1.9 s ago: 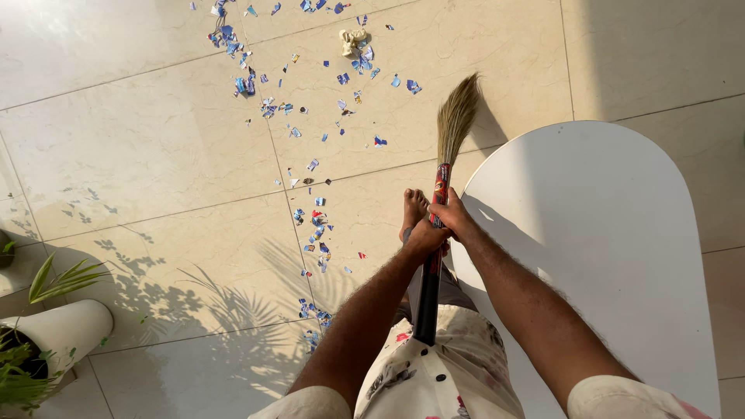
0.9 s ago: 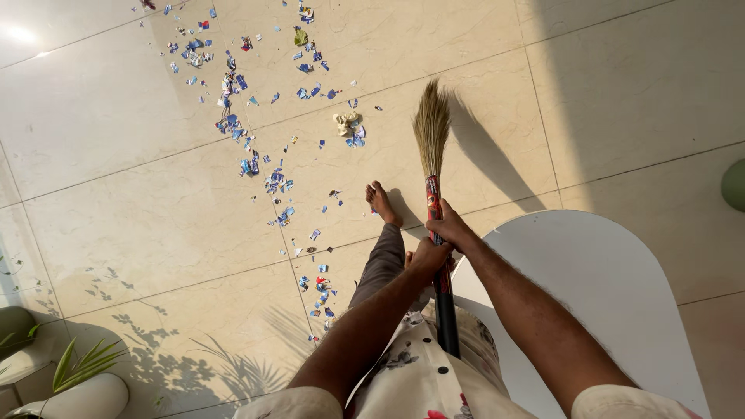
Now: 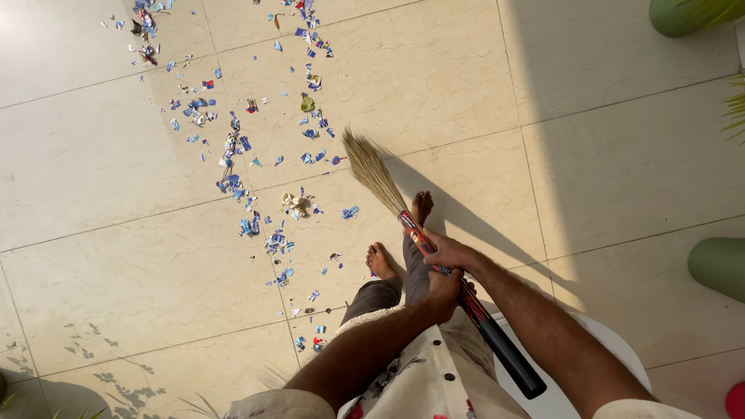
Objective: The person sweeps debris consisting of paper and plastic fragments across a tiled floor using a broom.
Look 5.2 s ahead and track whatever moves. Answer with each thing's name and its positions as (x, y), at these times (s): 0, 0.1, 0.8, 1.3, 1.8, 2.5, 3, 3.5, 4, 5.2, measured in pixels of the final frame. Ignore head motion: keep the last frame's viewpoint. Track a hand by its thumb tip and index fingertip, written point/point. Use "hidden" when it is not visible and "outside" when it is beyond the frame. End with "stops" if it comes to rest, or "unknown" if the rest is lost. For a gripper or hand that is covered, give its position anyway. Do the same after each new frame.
grass broom with red and black handle: (425, 244) (438, 221) (394, 160) (451, 77) (369, 87) outside outside outside outside outside
blue paper and plastic scraps: (256, 157) (256, 157) (262, 100) (249, 62) (221, 44) (222, 1) outside outside outside outside
left hand: (461, 269)/(453, 271) (471, 248)/(468, 249) (428, 164)/(427, 168) (477, 99)/(470, 109) (405, 85)/(404, 91) outside outside outside outside outside
right hand: (426, 261)/(425, 227) (436, 235)/(434, 207) (399, 175)/(392, 157) (446, 88)/(449, 76) (376, 96)/(368, 89) outside outside outside outside outside

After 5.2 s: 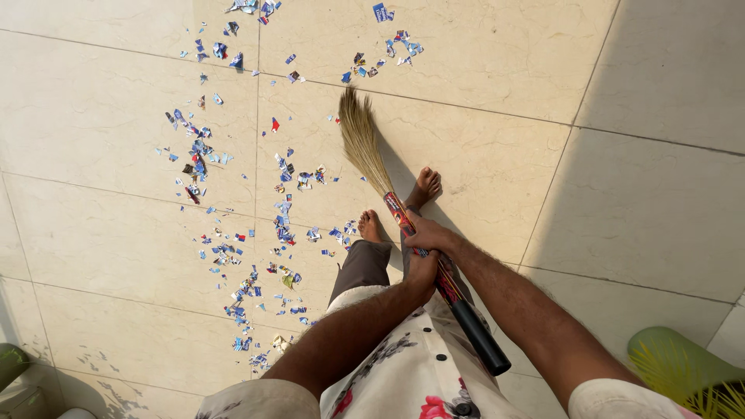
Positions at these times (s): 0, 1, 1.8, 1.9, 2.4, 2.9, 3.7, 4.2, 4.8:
grass broom with red and black handle: (405, 223) (451, 136) (547, 9) outside (498, 26) outside outside outside outside
blue paper and plastic scraps: (256, 192) (257, 86) outside outside outside outside outside outside outside
left hand: (441, 249)/(442, 248) (488, 167)/(478, 172) (581, 52)/(553, 60) (588, 38)/(562, 46) (566, 24)/(554, 37) outside outside outside outside
right hand: (409, 244)/(412, 210) (452, 155)/(455, 125) (540, 21)/outside (549, 4)/outside (506, 40)/(484, 29) outside outside outside outside

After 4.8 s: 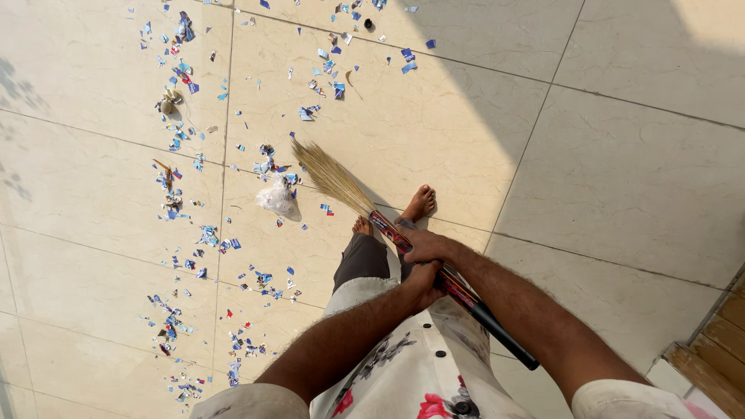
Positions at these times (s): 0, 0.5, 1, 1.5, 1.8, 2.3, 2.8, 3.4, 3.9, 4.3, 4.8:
grass broom with red and black handle: (402, 242) (493, 174) (418, 173) (480, 92) (502, 46) (452, 68) (547, 44) (475, 42) outside outside outside
blue paper and plastic scraps: (233, 186) (246, 134) (224, 119) (226, 82) (226, 82) (249, 64) (238, 27) (216, 26) (225, 24) outside outside
left hand: (440, 260)/(445, 261) (516, 220)/(506, 219) (458, 194)/(449, 201) (520, 134)/(498, 139) (535, 79)/(529, 88) (506, 66)/(513, 69) (602, 73)/(591, 86) (536, 59)/(526, 70) outside outside outside
right hand: (410, 259)/(398, 223) (485, 195)/(502, 159) (423, 190)/(418, 156) (476, 113)/(483, 69) (498, 58)/(496, 36) (462, 84)/(440, 63) (551, 64)/(552, 33) (485, 55)/(469, 22) outside outside outside

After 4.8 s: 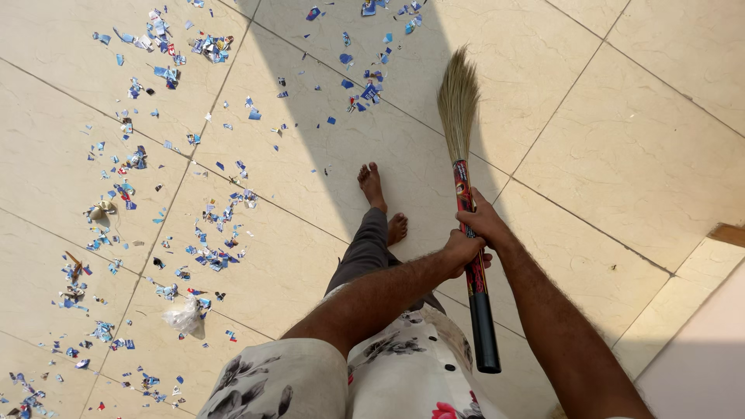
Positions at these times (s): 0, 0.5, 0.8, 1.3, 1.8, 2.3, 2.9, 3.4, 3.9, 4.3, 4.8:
grass broom with red and black handle: (466, 205) (386, 212) (404, 187) (480, 100) (396, 87) (509, 67) (369, 121) (412, 56) outside outside outside
blue paper and plastic scraps: (186, 192) (176, 161) (167, 134) (194, 92) (223, 63) (212, 53) (164, 86) (171, 5) outside outside outside
left hand: (483, 241)/(473, 238) (419, 227)/(422, 232) (444, 215)/(446, 221) (493, 125)/(483, 130) (429, 104)/(421, 109) (550, 90)/(534, 99) (390, 142)/(392, 148) (453, 67)/(453, 74) (553, 7)/(546, 19) outside outside
right hand: (459, 216)/(470, 188) (385, 226)/(383, 190) (408, 205)/(405, 167) (471, 99)/(484, 92) (391, 107)/(395, 89) (508, 82)/(514, 57) (366, 139)/(374, 124) (413, 75)/(411, 50) outside outside outside

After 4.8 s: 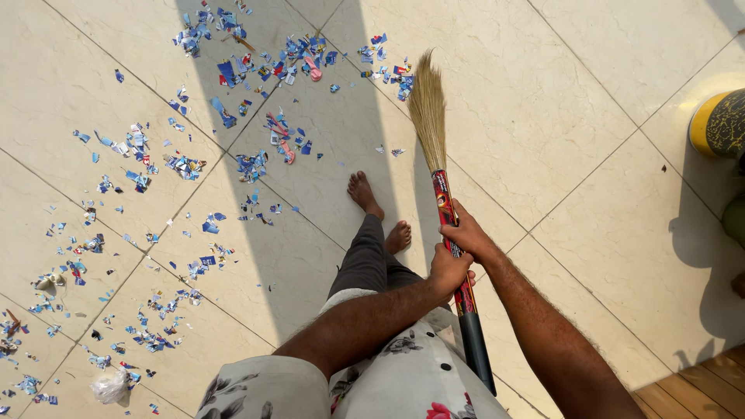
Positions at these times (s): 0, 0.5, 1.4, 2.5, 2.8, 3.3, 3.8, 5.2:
grass broom with red and black handle: (448, 216) (408, 169) (483, 166) (381, 223) (382, 232) (276, 263) (396, 143) (454, 88)
blue paper and plastic scraps: (204, 169) (189, 153) (201, 222) (201, 222) (201, 222) (127, 246) (223, 192) (223, 192)
left hand: (472, 254)/(458, 250) (437, 196)/(434, 200) (519, 224)/(501, 219) (386, 287)/(382, 268) (383, 282)/(379, 275) (282, 341)/(279, 324) (397, 193)/(393, 187) (430, 130)/(431, 124)
right hand: (443, 230)/(452, 199) (406, 181)/(410, 161) (478, 177)/(482, 160) (380, 220)/(386, 210) (383, 227)/(388, 223) (277, 262)/(288, 248) (392, 139)/(399, 132) (446, 102)/(457, 98)

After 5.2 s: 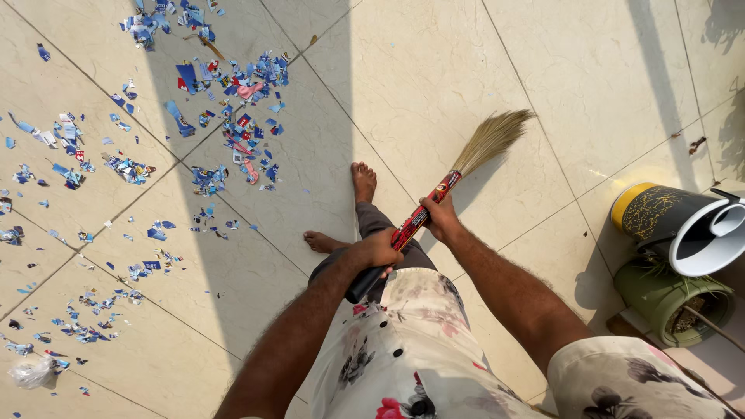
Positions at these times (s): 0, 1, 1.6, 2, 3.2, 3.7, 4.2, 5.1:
grass broom with red and black handle: (431, 201) (258, 233) (231, 173) (212, 138) (263, 98) (243, 120) outside (208, 82)
blue paper and plastic scraps: (175, 157) (93, 198) (57, 206) (108, 178) (165, 161) stops
left hand: (402, 259)/(404, 242) (281, 304)/(272, 289) (253, 265)/(253, 243) (233, 195)/(234, 185) (289, 150)/(288, 145) (296, 207)/(279, 191) outside (271, 98)/(261, 112)
right hand: (422, 199)/(432, 196) (260, 243)/(267, 216) (246, 184)/(250, 160) (233, 152)/(237, 131) (277, 108)/(281, 91) (262, 144)/(258, 106) outside (238, 110)/(230, 75)

